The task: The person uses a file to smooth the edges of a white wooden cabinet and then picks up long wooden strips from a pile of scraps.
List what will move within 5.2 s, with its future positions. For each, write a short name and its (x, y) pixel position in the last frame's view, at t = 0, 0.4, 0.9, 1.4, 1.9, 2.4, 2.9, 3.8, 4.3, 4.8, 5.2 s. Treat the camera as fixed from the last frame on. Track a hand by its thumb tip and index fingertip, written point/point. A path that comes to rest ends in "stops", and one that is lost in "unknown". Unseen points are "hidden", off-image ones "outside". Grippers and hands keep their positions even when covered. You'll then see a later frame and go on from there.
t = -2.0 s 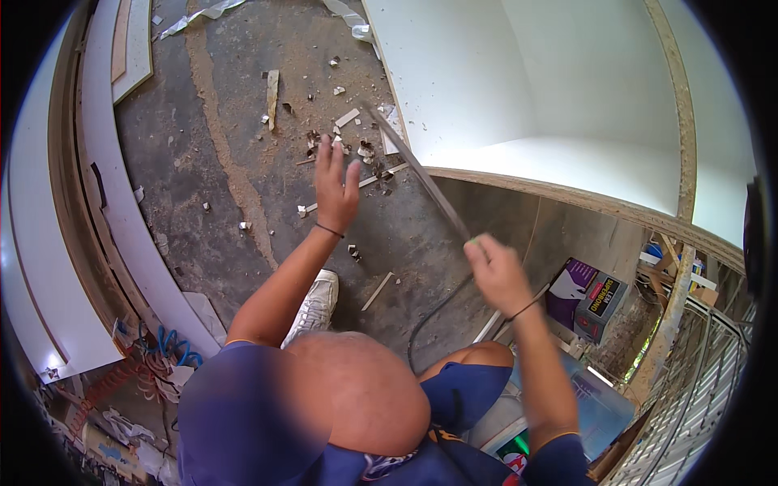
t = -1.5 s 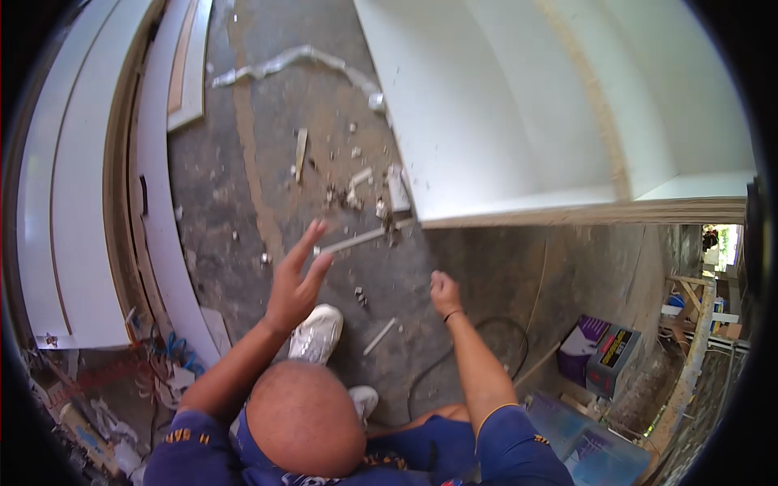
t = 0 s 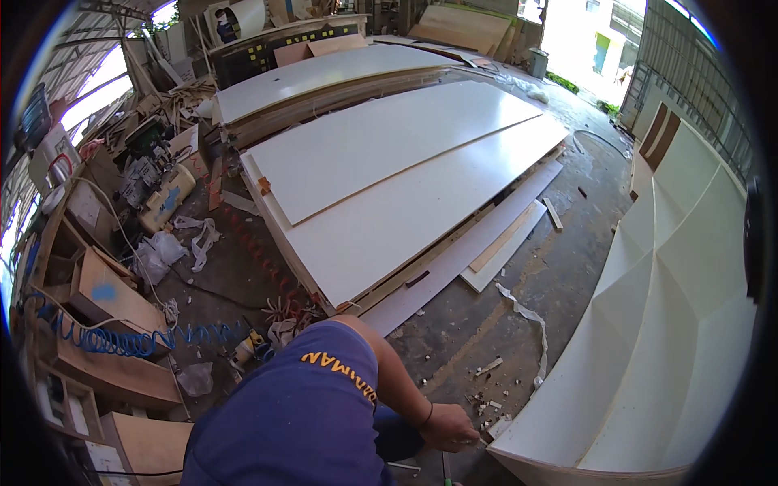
metal file with green handle: (446, 468) (457, 476) (499, 483) (639, 471) (535, 223) (392, 171) (366, 206) (317, 185) (317, 185) hidden hidden
left hand: (459, 447)/(471, 441) (409, 451)/(409, 438) (273, 396)/(265, 404) (343, 347)/(354, 347) (215, 414)/(257, 451) outside (153, 464)/outside (67, 296)/(69, 304) (142, 286)/(143, 293) (143, 190)/(149, 192) (159, 188)/(163, 193)
right hand: (438, 483)/(441, 485) outside outside outside (516, 303)/(513, 314) (419, 246)/(417, 248) (368, 264)/(372, 268) (354, 230)/(366, 239) (301, 220)/(306, 221) (225, 124)/(231, 128) (236, 123)/(241, 129)

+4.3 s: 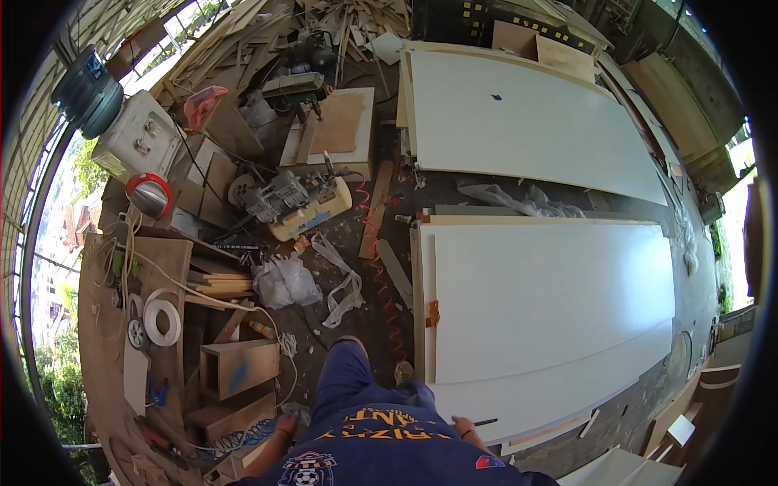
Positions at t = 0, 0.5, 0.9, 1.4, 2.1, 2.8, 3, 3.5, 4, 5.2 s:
left hand: (298, 419)/(295, 418) (289, 283)/(297, 287) (309, 271)/(313, 277) (319, 167)/(321, 173) (321, 208)/(319, 215) (329, 190)/(327, 196) (328, 169)/(325, 173) (316, 65)/(318, 71) (321, 50)/(322, 57) (328, 60)/(326, 65)
right hand: (446, 426)/(449, 418) (429, 292)/(434, 290) (439, 256)/(442, 261) (452, 156)/(453, 160) (430, 179)/(432, 184) (402, 102)/(406, 107) (404, 103)/(408, 108) (410, 88)/(411, 93) (407, 60)/(406, 64) (390, 26)/(392, 29)

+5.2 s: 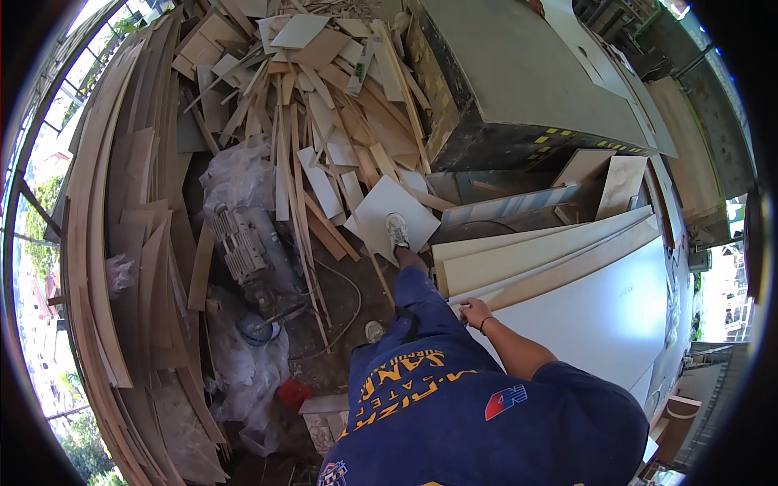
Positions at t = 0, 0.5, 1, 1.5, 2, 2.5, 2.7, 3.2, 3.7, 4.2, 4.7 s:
long thin wooden strip: (371, 255) (371, 255) (368, 216) (370, 204) (353, 178) (308, 146) (311, 118) (243, 91) (263, 351) (296, 399) (313, 349)
left hand: (355, 416)/(352, 415) (301, 367)/(305, 366) (406, 370)/(393, 378) (411, 373)/(402, 381) (379, 356)/(373, 358) (353, 360)/(352, 360) (352, 329)/(341, 326) (341, 325)/(331, 322) (254, 343)/(207, 347) (294, 423)/(297, 438) (318, 411)/(309, 424)
right hand: (461, 307)/(460, 302) (434, 199)/(436, 199) (355, 221)/(365, 214) (359, 221)/(365, 229) (350, 213)/(357, 223) (302, 183)/(315, 196) (257, 80)/(272, 99) unknown

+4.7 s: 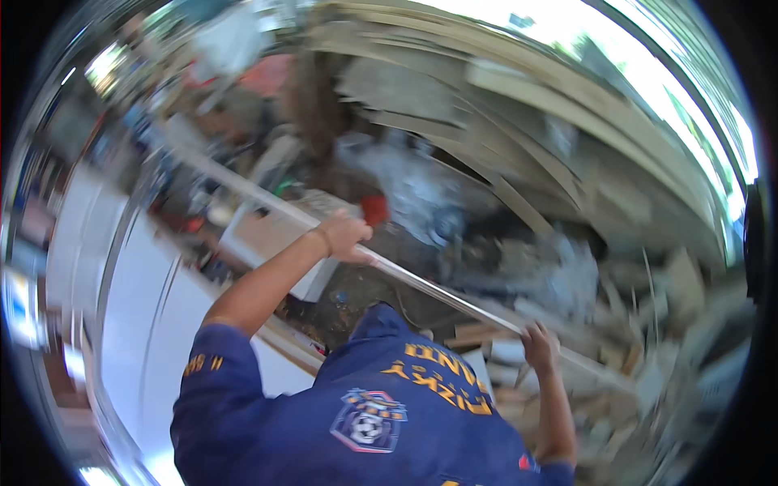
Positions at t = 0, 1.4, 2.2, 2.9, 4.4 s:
long thin wooden strip: (407, 277) (409, 312) (433, 318) hidden hidden
long pale wooden strip: (497, 309) (497, 309) (497, 309) (497, 309) (504, 328)
short broken piece of wooden strip: hidden hidden (565, 376) (520, 393) (520, 361)
left hand: (372, 266)/(361, 245) (424, 323)/(413, 317) (425, 315)/(414, 309) (406, 314)/(392, 313) (409, 287)/(400, 286)
right hand: (519, 333)/(522, 330) (443, 332)/(450, 339) (436, 321)/(447, 330) (437, 326)/(445, 336) (517, 316)/(510, 321)

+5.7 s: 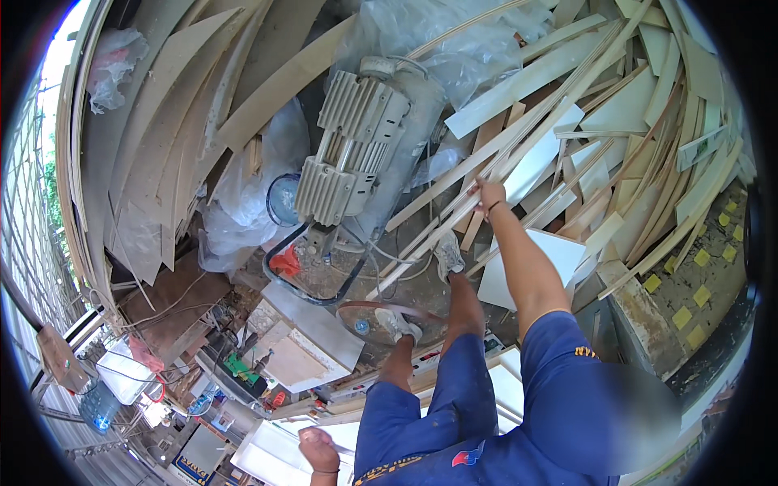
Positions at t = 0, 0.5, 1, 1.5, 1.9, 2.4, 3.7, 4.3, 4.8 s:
long thin wooden strip: hidden hidden hidden hidden (261, 378) hidden hidden outside outside
long pale wooden strip: (504, 170) (557, 130) (565, 101) (526, 190) (391, 381) (405, 441) (338, 416) (287, 434) (313, 458)
left hand: (312, 433)/(320, 435) (318, 428)/(320, 430) (314, 414)/(314, 411) (223, 331)/(234, 321) (267, 349)/(276, 338) (318, 432)/(307, 400) (292, 475)/(280, 470) outside outside
right hand: (482, 171)/(477, 178) (531, 128)/(529, 134) (500, 141)/(497, 150) (391, 294)/(387, 304) (259, 433)/(265, 428) (262, 467)/(269, 449) (335, 444)/(326, 427) (335, 455)/(339, 450) (343, 451)/(346, 436)

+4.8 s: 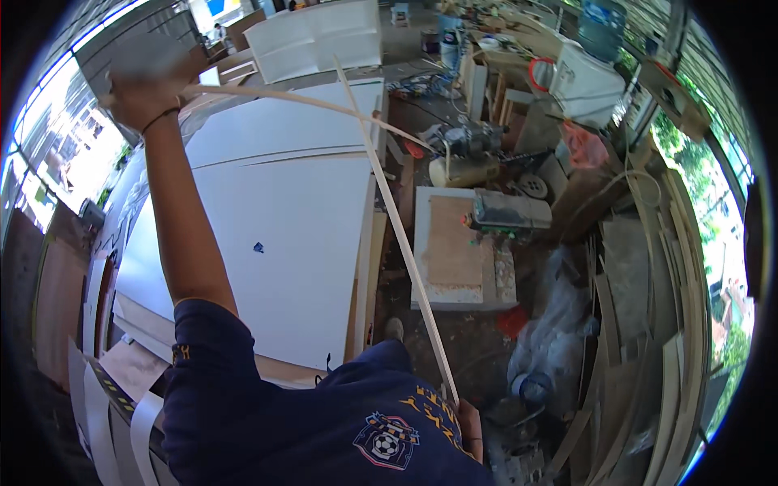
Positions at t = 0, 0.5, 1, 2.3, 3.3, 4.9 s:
long thin wooden strip: (304, 101) (257, 129) (299, 138) (335, 91) (362, 78) (391, 44)
long pale wooden strip: (402, 241) (421, 198) (445, 174) (445, 112) (435, 63) (431, 35)
left hand: (118, 81)/(129, 89) (132, 268)/(140, 263) (204, 316)/(209, 305) (254, 167)/(263, 159) (313, 135)/(314, 134) (366, 74)/(365, 76)
right hand: (450, 401)/(457, 409) (464, 292)/(468, 307) (462, 232)/(465, 244) (465, 165)/(473, 170) (448, 79)/(450, 82) (448, 51)/(452, 54)

